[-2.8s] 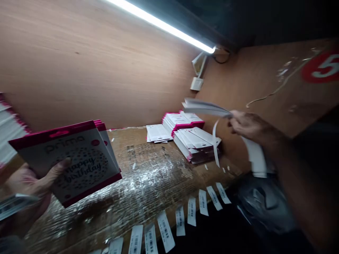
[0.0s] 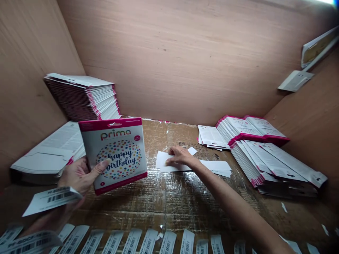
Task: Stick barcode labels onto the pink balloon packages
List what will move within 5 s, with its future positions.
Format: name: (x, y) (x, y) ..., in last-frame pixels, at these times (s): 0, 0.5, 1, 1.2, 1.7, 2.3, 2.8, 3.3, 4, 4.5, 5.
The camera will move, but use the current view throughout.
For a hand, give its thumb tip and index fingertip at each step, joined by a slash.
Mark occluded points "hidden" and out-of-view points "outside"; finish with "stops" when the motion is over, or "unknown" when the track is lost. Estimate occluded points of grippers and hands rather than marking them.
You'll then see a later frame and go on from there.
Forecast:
bundle of pink balloon packages: (115, 155) (132, 160) (148, 164) (151, 165) (149, 162) (161, 162) (190, 147) (178, 159) (177, 163) stops
bunch of white paper strips: (192, 165) (221, 176) stops
white paper strip: hidden (180, 158) (173, 158) (175, 161) (158, 160) (167, 163) (159, 140) (173, 156) (173, 162) (173, 166) (175, 165)
white barcode label: (53, 199) (83, 190) (102, 184) (103, 187) (94, 193) (110, 194) (115, 183) (127, 186) (128, 171) (127, 174) (134, 181)
white barcode label: (29, 244) (54, 232) (73, 226) (74, 230) (64, 242) (88, 235) (92, 227) (108, 226) (106, 202) (106, 208) (118, 216)
left hand: (109, 155)/(105, 156) (127, 162)/(122, 161) (144, 164)/(140, 163) (147, 166)/(143, 164) (143, 165)/(138, 163) (156, 167)/(149, 161) (158, 151)/(169, 163) (169, 153)/(165, 146) (167, 152)/(168, 157) (171, 157)/(169, 157) (173, 158)/(168, 156)
right hand: (167, 164)/(170, 156) (173, 152)/(175, 155) (161, 155)/(165, 159) (152, 158)/(156, 160) (170, 159)/(176, 159) (177, 164)/(172, 162) (204, 154)/(196, 147) (184, 159)/(179, 157) (186, 164)/(179, 162) (185, 170)/(178, 162) (184, 170)/(179, 163)

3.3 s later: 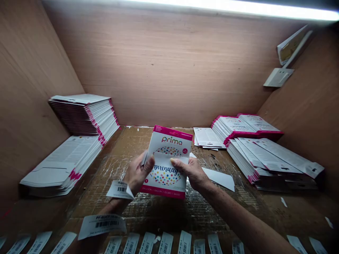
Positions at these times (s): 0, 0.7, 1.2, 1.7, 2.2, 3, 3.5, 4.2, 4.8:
bundle of pink balloon packages: (167, 162) (164, 167) (162, 170) (162, 167) (162, 169) (163, 169) (164, 169) (166, 153) (163, 160)
white paper strip: (163, 160) (164, 165) (164, 169) (166, 168) (167, 168) (166, 171) (169, 170) (167, 159) (164, 162)
white barcode label: (120, 190) (122, 177) (121, 180) (127, 185) (130, 185) (118, 182) (127, 184) (137, 202) (164, 163)
white barcode label: (103, 225) (102, 205) (102, 210) (112, 217) (114, 216) (96, 215) (109, 217) (125, 211) (113, 222)
left hand: (155, 157)/(156, 152) (156, 157)/(160, 162) (160, 161)/(161, 161) (162, 161)/(160, 160) (165, 163)/(160, 162) (163, 166)/(161, 168) (164, 163)/(162, 163) (159, 156)/(156, 162) (155, 158)/(154, 165)
right hand: (173, 162)/(170, 161) (175, 166)/(171, 165) (175, 172)/(169, 165) (174, 172)/(171, 166) (174, 173)/(171, 164) (175, 174)/(172, 167) (177, 173)/(173, 166) (156, 192)/(151, 195) (172, 163)/(175, 168)

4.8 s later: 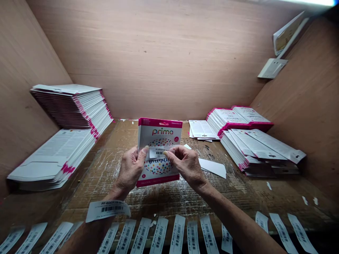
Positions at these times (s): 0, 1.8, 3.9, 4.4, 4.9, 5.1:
bundle of pink balloon packages: (159, 152) (242, 114) stops
white barcode label: (108, 210) hidden hidden hidden hidden (121, 214)
bundle of pink balloon packages: (203, 130) (203, 130) (164, 155) (169, 158) (175, 162) (170, 164)
right hand: (166, 152)/(170, 157) (218, 123)/(219, 116) (191, 147)/(176, 140) (273, 158)/(266, 147) (218, 142)/(209, 143) (201, 140)/(182, 144)

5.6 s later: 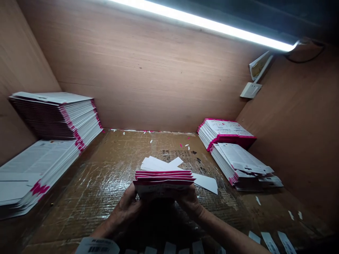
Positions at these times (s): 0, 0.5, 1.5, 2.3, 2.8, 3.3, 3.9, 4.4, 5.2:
white barcode label: (98, 247) (77, 253) outside outside outside outside outside outside outside
bundle of pink balloon packages: (164, 183) (166, 186) (112, 169) (130, 178) (139, 181) (138, 180) (138, 179) (135, 172) (154, 177)
white paper strip: hidden hidden (173, 169) (185, 157) (155, 178) (153, 176) (153, 175) (144, 169) (156, 181)
left hand: (153, 194)/(154, 183) (151, 192)/(155, 185) (110, 169)/(107, 163) (123, 179)/(122, 177) (133, 182)/(132, 179) (135, 182)/(133, 180) (133, 180)/(130, 178) (130, 177)/(128, 173) (142, 182)/(145, 179)
right hand: (163, 194)/(165, 184) (164, 192)/(165, 186) (161, 165)/(165, 165) (175, 141)/(172, 141) (147, 174)/(156, 179) (146, 172)/(152, 175) (145, 173)/(152, 174) (154, 168)/(162, 169) (162, 180)/(159, 175)

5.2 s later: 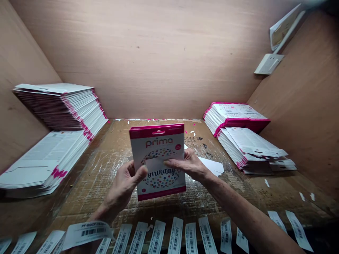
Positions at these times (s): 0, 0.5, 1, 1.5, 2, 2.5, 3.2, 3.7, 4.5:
white barcode label: (88, 234) (89, 224) (83, 234) (86, 209) (81, 219) (77, 213) (71, 216) (77, 222) (79, 218)
bundle of pink balloon packages: (159, 162) (162, 159) (165, 154) (162, 163) (160, 167) (160, 171) (159, 171) (156, 172) (156, 176)
white paper strip: (160, 164) (161, 158) (165, 154) (163, 164) (159, 165) (158, 171) (154, 167) (154, 173) (154, 176)
left hand: (146, 165)/(150, 163) (139, 153)/(137, 155) (135, 154)/(149, 151) (142, 152)/(152, 158) (148, 161)/(152, 159) (149, 168)/(157, 166) (142, 166)/(151, 166) (146, 171)/(151, 171) (150, 179)/(155, 174)
right hand: (166, 163)/(164, 159) (170, 161)/(166, 157) (171, 157)/(168, 155) (168, 166)/(165, 162) (168, 166)/(165, 165) (166, 172)/(163, 166) (163, 172)/(160, 165) (161, 174)/(160, 170) (160, 177)/(160, 171)

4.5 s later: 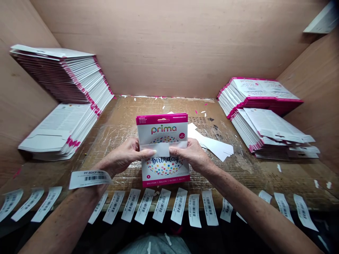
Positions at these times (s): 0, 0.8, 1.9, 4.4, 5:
white barcode label: (91, 179) (84, 178) (168, 143) hidden hidden
bundle of pink balloon packages: (164, 150) (161, 141) (166, 137) (282, 79) (282, 79)
white paper strip: (162, 150) (163, 141) (165, 134) hidden hidden
pink and white balloon package: (275, 126) (275, 126) (275, 126) (275, 126) (277, 115)
left hand: (158, 152)/(162, 148) (155, 145)/(160, 135) (163, 141)/(163, 140) unknown
right hand: (167, 151)/(167, 146) (182, 142)/(178, 147) (179, 145)/(187, 151) (273, 103)/(281, 93) (283, 132)/(275, 126)

